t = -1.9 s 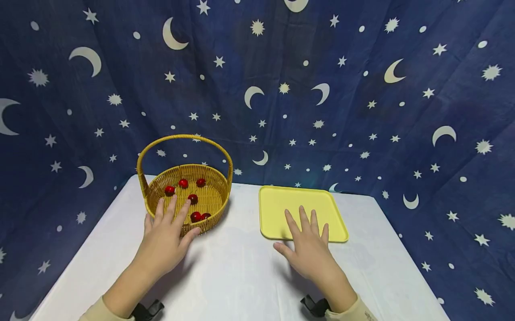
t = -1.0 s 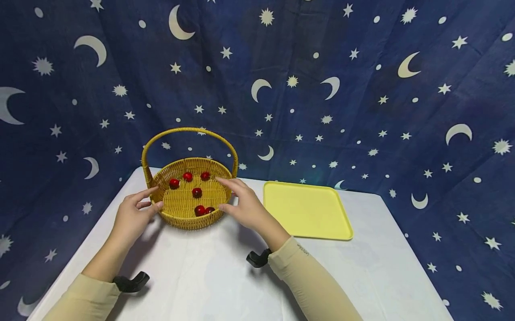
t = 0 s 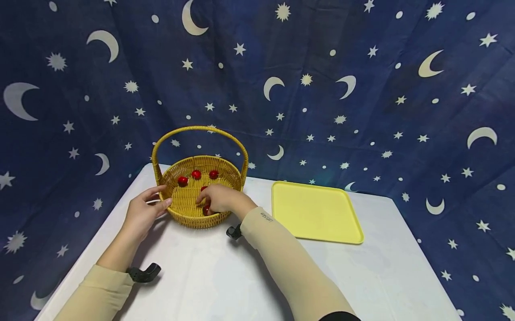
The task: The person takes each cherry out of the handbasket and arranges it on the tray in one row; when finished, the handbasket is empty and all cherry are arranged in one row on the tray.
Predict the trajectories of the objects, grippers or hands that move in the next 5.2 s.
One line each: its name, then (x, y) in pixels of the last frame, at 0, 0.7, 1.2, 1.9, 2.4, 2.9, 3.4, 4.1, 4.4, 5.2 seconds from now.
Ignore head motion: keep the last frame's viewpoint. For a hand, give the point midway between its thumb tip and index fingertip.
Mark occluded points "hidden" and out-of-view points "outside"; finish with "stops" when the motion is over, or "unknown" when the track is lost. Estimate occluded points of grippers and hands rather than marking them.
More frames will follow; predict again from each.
red cherry: (207, 210) (227, 192) (279, 193) (277, 198) stops
red cherry: (204, 189) (204, 189) (204, 189) (204, 189) (204, 189) (204, 189) (204, 189) (204, 193) (199, 188) (279, 195)
right hand: (203, 210) (225, 194) (276, 195) (279, 195) (268, 188) (224, 191) (205, 184) (201, 198) (196, 192) (276, 198)

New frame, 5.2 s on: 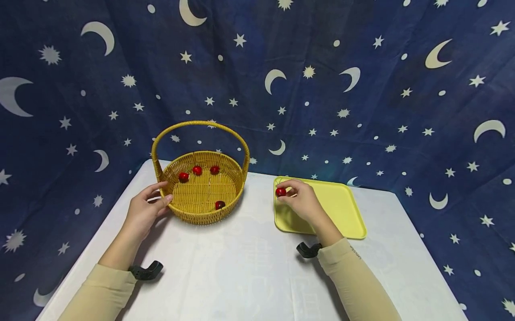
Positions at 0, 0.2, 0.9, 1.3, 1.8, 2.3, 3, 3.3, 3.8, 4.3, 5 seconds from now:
red cherry: (281, 192) (294, 193) stops
dark red cherry: (220, 205) (220, 205) (220, 205) (220, 205) (220, 205) (220, 205) hidden hidden hidden (206, 194) (267, 200)
right hand: (278, 194) (292, 195) (290, 195) (292, 194) (293, 191) (271, 192) (204, 194) (209, 203) (214, 209) (203, 197) (265, 202)

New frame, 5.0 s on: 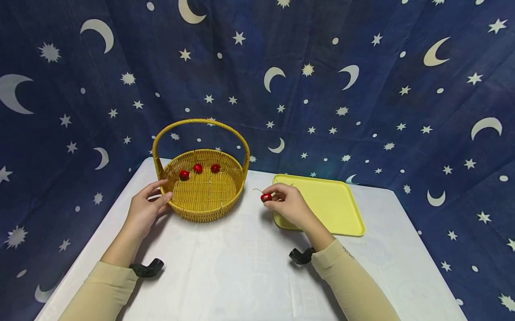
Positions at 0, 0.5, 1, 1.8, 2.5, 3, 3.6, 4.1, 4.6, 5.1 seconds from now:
dark red cherry: (266, 197) (305, 195) stops
red cherry: (215, 168) (215, 168) (215, 168) (215, 168) (215, 168) (215, 168) (215, 168) (204, 174) (200, 184) (201, 186)
right hand: (265, 199) (305, 197) (304, 195) (306, 191) (249, 189) (213, 170) (209, 168) (204, 173) (201, 182) (200, 188)

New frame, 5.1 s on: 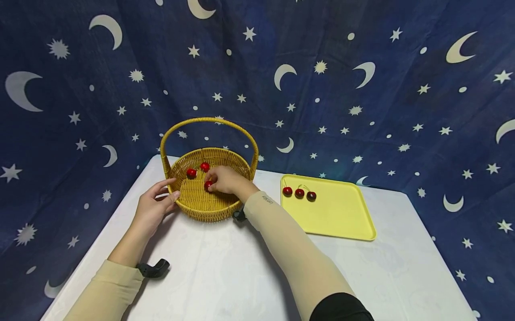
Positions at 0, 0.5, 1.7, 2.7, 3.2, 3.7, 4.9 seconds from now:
red cherry: (208, 185) (204, 173) (319, 189) (324, 197) stops
right hand: (207, 187) (201, 173) (319, 189) (324, 196) (302, 192) (235, 183) (202, 175)

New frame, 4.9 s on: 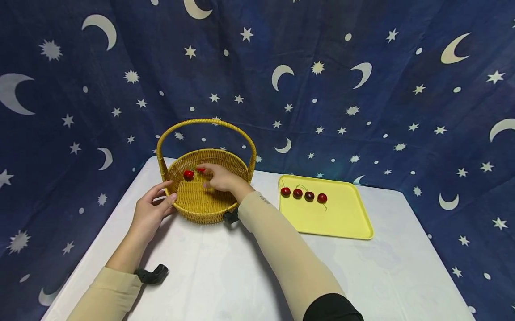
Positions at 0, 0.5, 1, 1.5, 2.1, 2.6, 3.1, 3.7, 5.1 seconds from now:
red cherry: (201, 169) (202, 167) (196, 186) (186, 204) (196, 197) (244, 195) (327, 201) (335, 200) (336, 202)
right hand: (200, 176) (201, 178) (201, 173) (189, 194) (193, 201) (243, 199) (325, 204) (336, 201) (255, 203)

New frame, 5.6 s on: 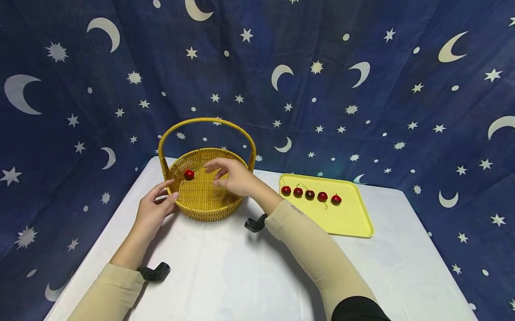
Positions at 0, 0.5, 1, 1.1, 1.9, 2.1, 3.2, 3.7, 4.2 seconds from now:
red cherry: (189, 175) (189, 175) (189, 175) (189, 175) (181, 191) (182, 190) (241, 200) (323, 207) (349, 201)
right hand: (209, 176) (192, 161) (191, 170) (190, 173) (180, 194) (181, 194) (241, 203) (323, 209) (348, 200)

